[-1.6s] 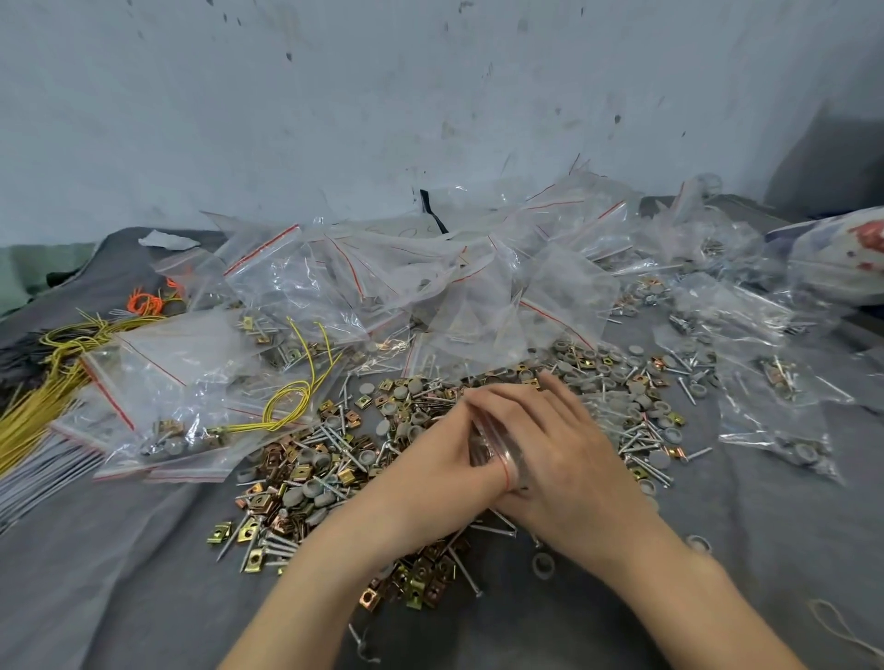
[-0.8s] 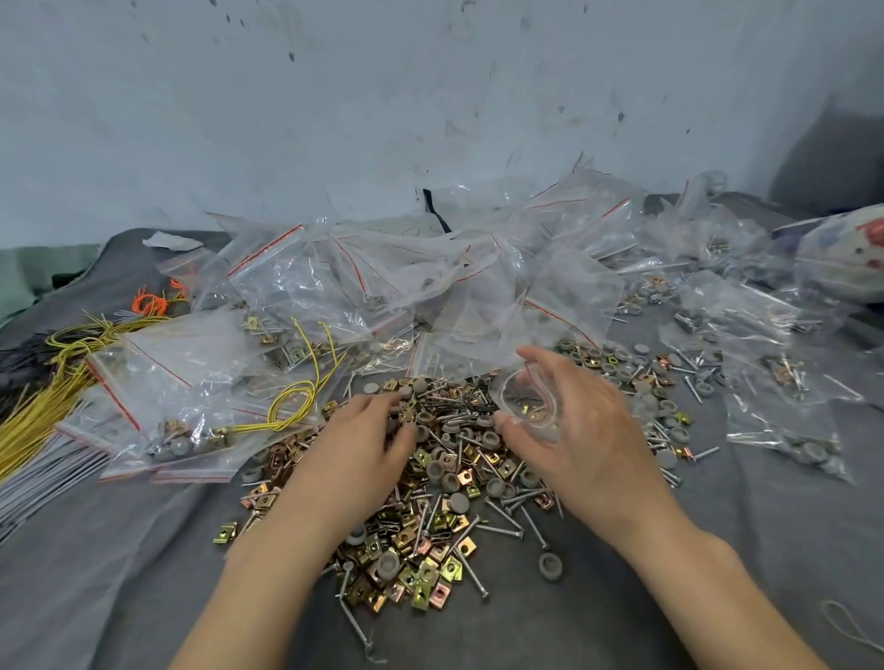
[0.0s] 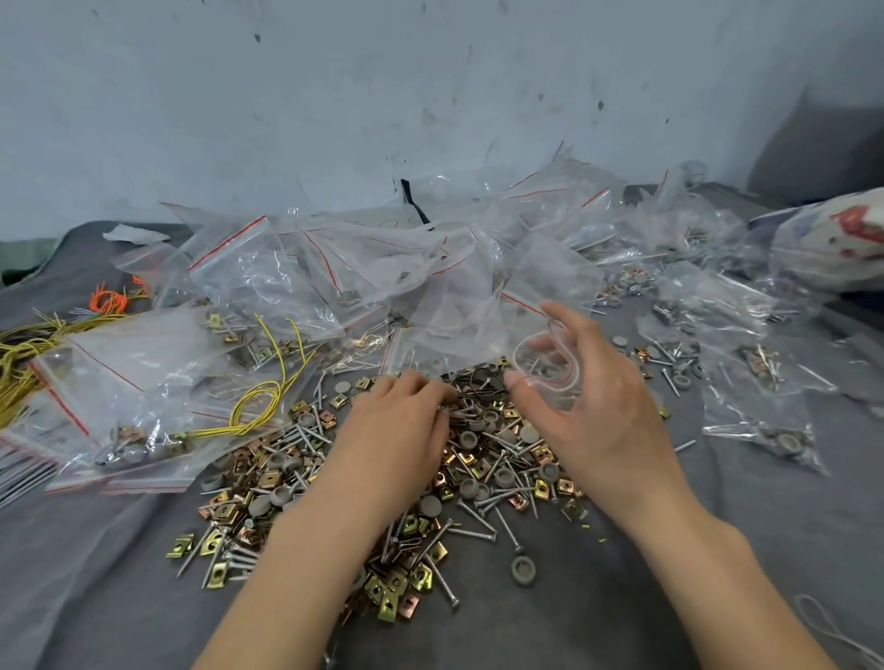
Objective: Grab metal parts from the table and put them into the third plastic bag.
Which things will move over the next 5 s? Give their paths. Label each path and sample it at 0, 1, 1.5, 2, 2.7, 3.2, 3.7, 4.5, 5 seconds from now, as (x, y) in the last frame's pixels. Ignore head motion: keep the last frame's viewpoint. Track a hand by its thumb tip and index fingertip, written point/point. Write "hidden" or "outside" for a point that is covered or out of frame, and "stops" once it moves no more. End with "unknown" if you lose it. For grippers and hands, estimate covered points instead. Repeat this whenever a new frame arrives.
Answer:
clear zip bag with red seal: (547, 370) (630, 342) (730, 333) (771, 323) (661, 338) (506, 381) (488, 396) (492, 387) (500, 383)
left hand: (449, 403)/(458, 382) (559, 412)/(523, 396) (556, 373)/(535, 351) (698, 429)/(658, 391) (517, 428)/(507, 406) (413, 410)/(412, 399) (403, 378)/(405, 388) (466, 367)/(482, 346) (427, 350)/(440, 323)
right hand: (514, 374)/(543, 306) (588, 340)/(632, 273) (690, 306)/(738, 258) (728, 291)/(783, 244) (622, 325)/(663, 260) (476, 403)/(491, 321) (460, 417)/(467, 336) (463, 419)/(472, 329) (466, 406)/(480, 322)

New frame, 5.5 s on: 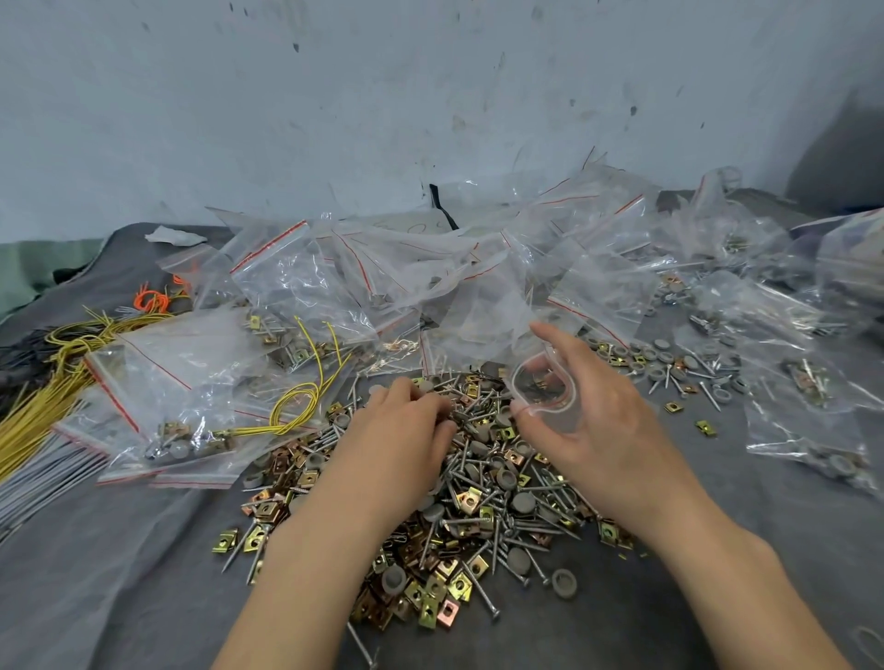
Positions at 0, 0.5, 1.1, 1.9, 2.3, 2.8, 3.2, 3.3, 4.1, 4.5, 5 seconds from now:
clear zip bag with red seal: (546, 390) (548, 390) (544, 391) (544, 393) (551, 390) (556, 389) (554, 388) (551, 388) (625, 365) (647, 359) (541, 394)
left hand: (454, 415)/(453, 397) (441, 410)/(446, 400) (454, 405)/(455, 402) (488, 348)/(501, 324) (477, 412)/(487, 398) (455, 402)/(463, 394) (458, 375)/(468, 364) (468, 360)/(479, 344) (494, 394)/(491, 368) (486, 427)/(477, 415) (463, 426)/(464, 427)
right hand: (514, 409)/(529, 326) (517, 410)/(531, 327) (514, 413)/(529, 327) (509, 416)/(524, 330) (520, 409)/(533, 326) (525, 411)/(538, 326) (524, 409)/(538, 323) (521, 412)/(536, 326) (581, 344)/(612, 277) (615, 329)/(624, 289) (510, 418)/(520, 334)

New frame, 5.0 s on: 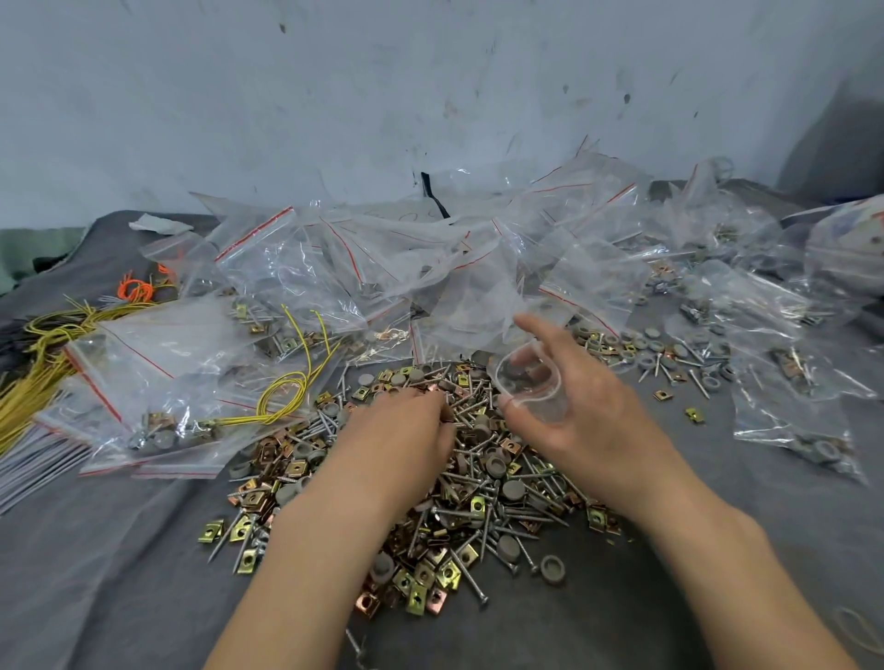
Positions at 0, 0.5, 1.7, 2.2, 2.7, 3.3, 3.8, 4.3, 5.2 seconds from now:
clear zip bag with red seal: (530, 381) (531, 384) (558, 363) (530, 382) (525, 383) (537, 377) (543, 374) (537, 383) (537, 378)
left hand: (453, 414)/(454, 415) (429, 414)/(452, 403) (413, 352)/(418, 319) (420, 317)/(443, 338) (493, 336)/(491, 314) (481, 390)/(494, 375) (486, 419)/(494, 407) (476, 347)/(478, 342) (426, 393)/(430, 375)
right hand: (499, 406)/(510, 321) (498, 408)/(511, 320) (519, 377)/(541, 298) (500, 405)/(511, 320) (492, 409)/(506, 322) (506, 396)/(518, 315) (515, 391)/(524, 313) (507, 403)/(518, 319) (508, 402)/(518, 319)

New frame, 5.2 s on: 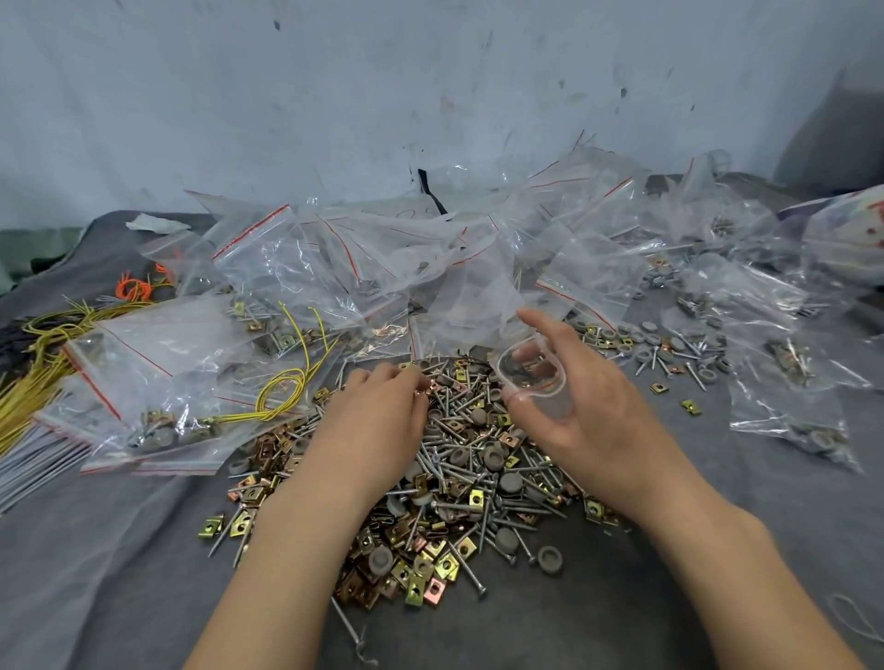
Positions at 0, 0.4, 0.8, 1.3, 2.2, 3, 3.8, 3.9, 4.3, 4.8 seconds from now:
clear zip bag with red seal: (533, 372) (538, 372) (539, 371) (535, 375) (540, 373) (555, 363) (545, 368) (536, 372) stops
silver screw: hidden hidden hidden hidden hidden hidden hidden hidden (378, 337) (400, 320)
left hand: (424, 388)/(428, 371) (417, 382)/(421, 354) (428, 372)/(432, 365) (494, 317)/(491, 299) (424, 417)/(419, 405) (433, 408)/(420, 419) (403, 404)/(422, 392) (395, 404)/(421, 388) (394, 351)/(402, 328) (392, 321)/(400, 310)
right hand: (504, 396)/(513, 313) (508, 390)/(519, 312) (510, 389)/(519, 311) (505, 395)/(514, 315) (510, 395)/(521, 312) (522, 377)/(534, 302) (516, 382)/(525, 305) (509, 387)/(517, 310) stops

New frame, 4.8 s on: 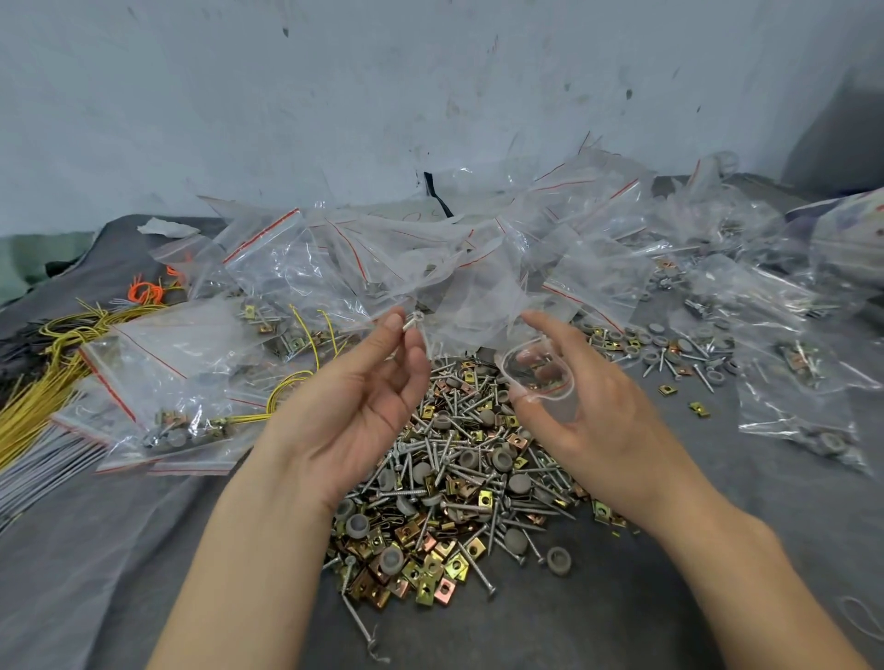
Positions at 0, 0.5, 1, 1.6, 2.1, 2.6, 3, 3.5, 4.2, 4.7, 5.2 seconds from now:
clear zip bag with red seal: (540, 376) (539, 377) (551, 380) (549, 373) (555, 369) (594, 361) (613, 351) (586, 356) (550, 367) (578, 362) (596, 356)
silver screw: (410, 323) (452, 331) hidden hidden hidden hidden hidden hidden hidden hidden hidden
left hand: (402, 324)/(410, 313) (485, 329)/(497, 305) (532, 362)/(556, 341) (439, 389)/(452, 377) (473, 410)/(482, 400) (462, 415)/(472, 393) (489, 412)/(487, 404) (459, 327)/(470, 320) (495, 305)/(508, 295) (470, 414)/(485, 407) (451, 423)/(461, 406)
right hand: (513, 392)/(520, 315) (509, 398)/(520, 319) (512, 402)/(523, 320) (522, 391)/(529, 311) (530, 387)/(538, 307) (555, 353)/(574, 290) (580, 333)/(599, 268) (545, 348)/(569, 279) (510, 382)/(528, 299) (538, 361)/(558, 290) (557, 350)/(580, 281)

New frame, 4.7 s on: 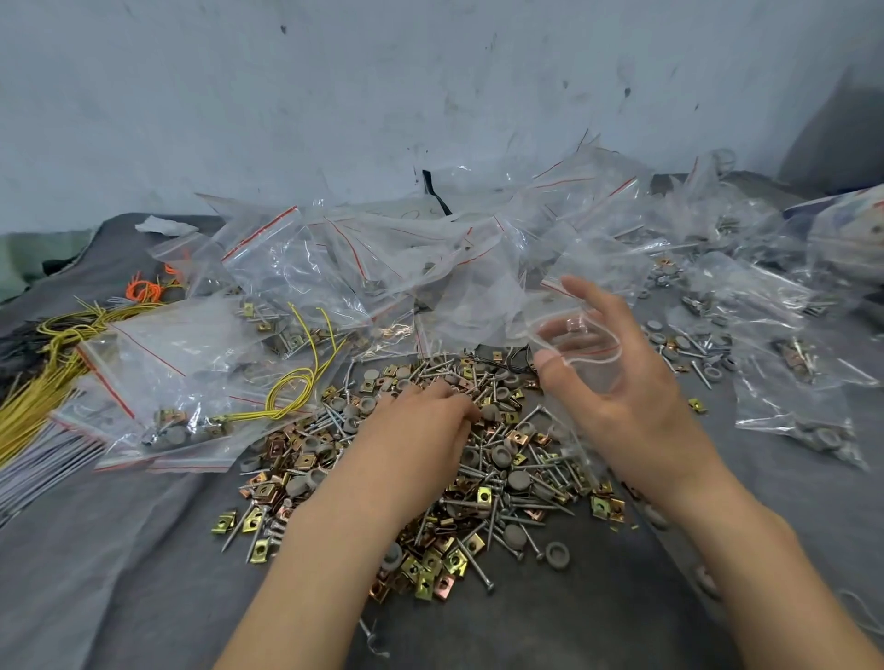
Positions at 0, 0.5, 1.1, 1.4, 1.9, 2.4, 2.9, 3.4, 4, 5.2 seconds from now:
clear zip bag with red seal: (576, 358) (594, 352) (590, 354) (568, 359) (547, 368) (565, 362) (569, 361) (571, 362) (568, 363) (610, 348)
left hand: (468, 411)/(483, 404) (450, 420)/(459, 403) (457, 384)/(459, 384) (487, 314)/(500, 309) (516, 333)/(537, 317) (443, 372)/(459, 363) (436, 416)/(467, 404) (452, 425)/(420, 450) (427, 449)/(412, 470) (461, 308)/(464, 290)
right hand: (537, 357)/(557, 287) (556, 347)/(578, 278) (552, 349)/(574, 280) (531, 359)/(550, 287) (504, 391)/(522, 300) (529, 368)/(546, 290) (536, 369)/(547, 294) (535, 370)/(548, 293) (530, 369)/(544, 293) (584, 316)/(601, 252)

